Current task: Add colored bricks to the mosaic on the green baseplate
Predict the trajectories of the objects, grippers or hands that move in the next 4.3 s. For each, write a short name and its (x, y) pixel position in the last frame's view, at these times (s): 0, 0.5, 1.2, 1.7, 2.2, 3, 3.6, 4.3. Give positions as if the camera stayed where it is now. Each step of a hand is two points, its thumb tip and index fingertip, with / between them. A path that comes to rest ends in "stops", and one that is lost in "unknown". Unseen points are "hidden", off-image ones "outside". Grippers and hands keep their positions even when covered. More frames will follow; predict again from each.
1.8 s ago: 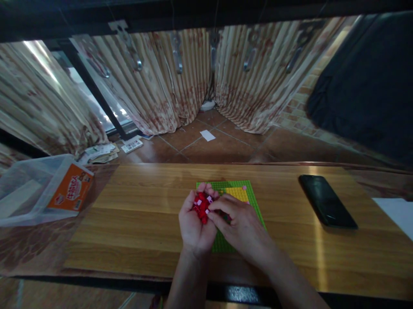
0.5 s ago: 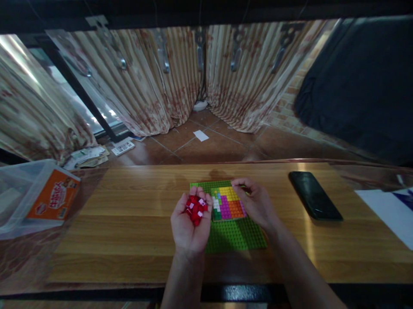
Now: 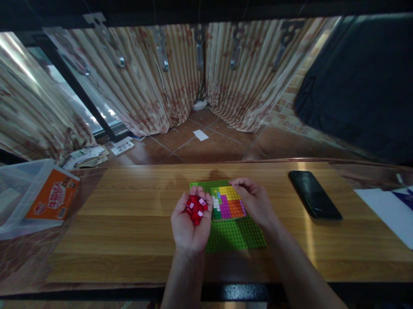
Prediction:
small pink brick: hidden hidden hidden hidden (206, 200) (213, 199) (244, 180) (228, 184)
small pink brick: (200, 214) (201, 214) (201, 213) (201, 213) (203, 214) (208, 216) (201, 215) (200, 215)
left hand: (188, 194)/(192, 190) (189, 194)/(193, 190) (190, 194)/(194, 190) (190, 195)/(194, 191) (188, 193)/(197, 186) (196, 193)/(205, 182) (187, 194)/(194, 185) (186, 194)/(193, 185)
right hand: (233, 186)/(230, 186) (233, 185)/(231, 185) (239, 182)/(232, 180) (233, 184)/(228, 187) (238, 184)/(234, 182) (216, 202)/(212, 201) (246, 185)/(242, 179) (228, 188)/(226, 187)

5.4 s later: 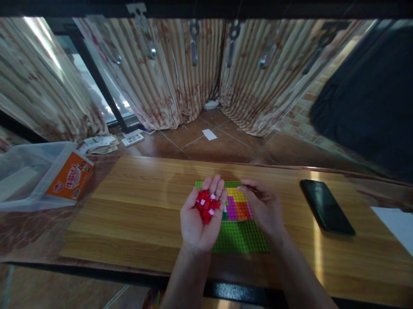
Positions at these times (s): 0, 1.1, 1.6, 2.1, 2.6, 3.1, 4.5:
right hand: (243, 188)/(241, 184) (244, 188)/(240, 187) (238, 189)/(234, 189) (237, 188)/(232, 190) (238, 189)/(233, 190) (238, 187)/(233, 187) (212, 213)/(208, 216)

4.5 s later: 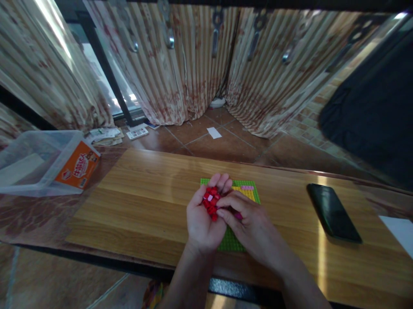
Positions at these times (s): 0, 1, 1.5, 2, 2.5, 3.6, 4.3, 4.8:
small pink brick: (217, 207) (248, 183) (238, 185) (239, 185) (240, 186) hidden hidden hidden
small pink brick: (210, 197) (206, 199) (205, 198) (205, 198) (205, 198) (213, 200) (230, 190) (244, 184)
left hand: (207, 186)/(218, 178) (203, 185)/(212, 179) (201, 185)/(211, 179) (202, 186)/(210, 179) (201, 186)/(210, 179) (210, 187)/(220, 180) (207, 188)/(215, 181) (202, 187)/(208, 181)
right hand: (219, 210)/(215, 212) (250, 186)/(245, 183) (241, 186)/(237, 186) (242, 187)/(237, 186) (242, 186)/(237, 185) (218, 204)/(215, 199) (234, 192)/(230, 190) (249, 186)/(240, 183)

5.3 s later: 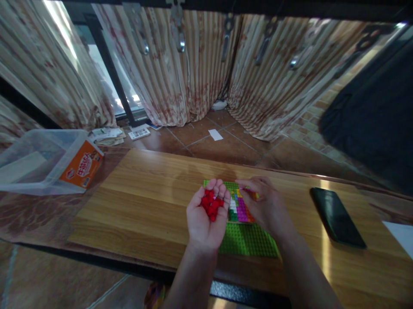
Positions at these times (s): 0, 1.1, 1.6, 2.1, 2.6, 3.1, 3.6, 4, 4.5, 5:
small pink brick: hidden hidden hidden hidden (226, 194) (237, 193) (265, 183) (252, 185) (241, 187) (239, 187)
left hand: (205, 188)/(212, 183) (204, 187)/(210, 182) (207, 187)/(214, 179) (210, 186)/(222, 172) (211, 188)/(221, 176) (211, 188)/(220, 176) (204, 187)/(211, 178) stops
right hand: (244, 189)/(235, 183) (243, 191)/(241, 184) (244, 191)/(242, 182) (230, 201)/(224, 194) (231, 198)/(225, 195) (237, 197)/(232, 190) (261, 185)/(260, 179) (254, 188)/(249, 184) (242, 190)/(238, 187) (241, 190)/(236, 186)

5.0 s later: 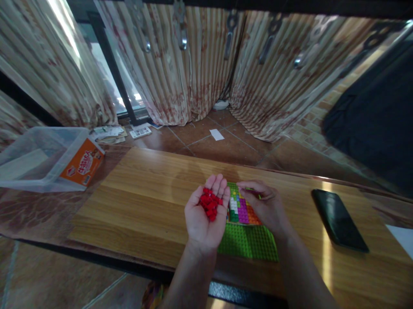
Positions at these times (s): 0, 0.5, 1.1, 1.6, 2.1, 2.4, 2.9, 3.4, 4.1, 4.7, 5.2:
handful of red and pink bricks: (210, 203) (212, 203) (219, 206) (222, 208) (224, 211) (222, 210) stops
small pink brick: hidden hidden hidden hidden hidden hidden hidden hidden hidden (225, 197) (233, 193)
left hand: (204, 187)/(212, 178) (206, 187)/(215, 176) (213, 187)/(228, 175) (216, 189)/(228, 177) (221, 192)/(230, 179) (218, 191)/(229, 178) (218, 190)/(229, 178) (216, 190)/(227, 176) (216, 191)/(227, 178) (217, 191)/(226, 180) (215, 191)/(221, 182)
right hand: (241, 191)/(236, 187) (241, 191)/(238, 183) (232, 202)/(221, 199) (230, 198)/(225, 195) (230, 199)/(226, 202) (229, 200)/(226, 199) (231, 200)/(228, 201) (228, 201)/(224, 197) (228, 197)/(224, 198) (229, 200)/(225, 198) (236, 195)/(235, 193)

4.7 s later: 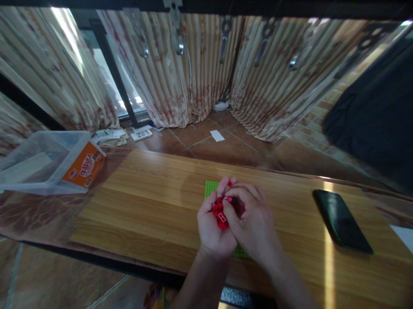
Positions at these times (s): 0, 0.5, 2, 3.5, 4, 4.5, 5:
handful of red and pink bricks: (221, 214) (220, 211) (210, 208) (209, 206) (212, 206) (215, 200) (218, 202)
small pink brick: (225, 198) (232, 194) (251, 186) (235, 190) hidden hidden hidden
left hand: (217, 192)/(225, 181) (214, 192)/(220, 183) (206, 190)/(209, 186) (203, 189)/(209, 185) (204, 189)/(216, 182) (208, 190)/(215, 181) (209, 190)/(219, 179)
right hand: (229, 201)/(224, 199) (235, 196)/(233, 194) (251, 189)/(249, 188) (236, 191)/(233, 192) (227, 206)/(222, 200) (224, 203)/(217, 199) (229, 200)/(223, 196)

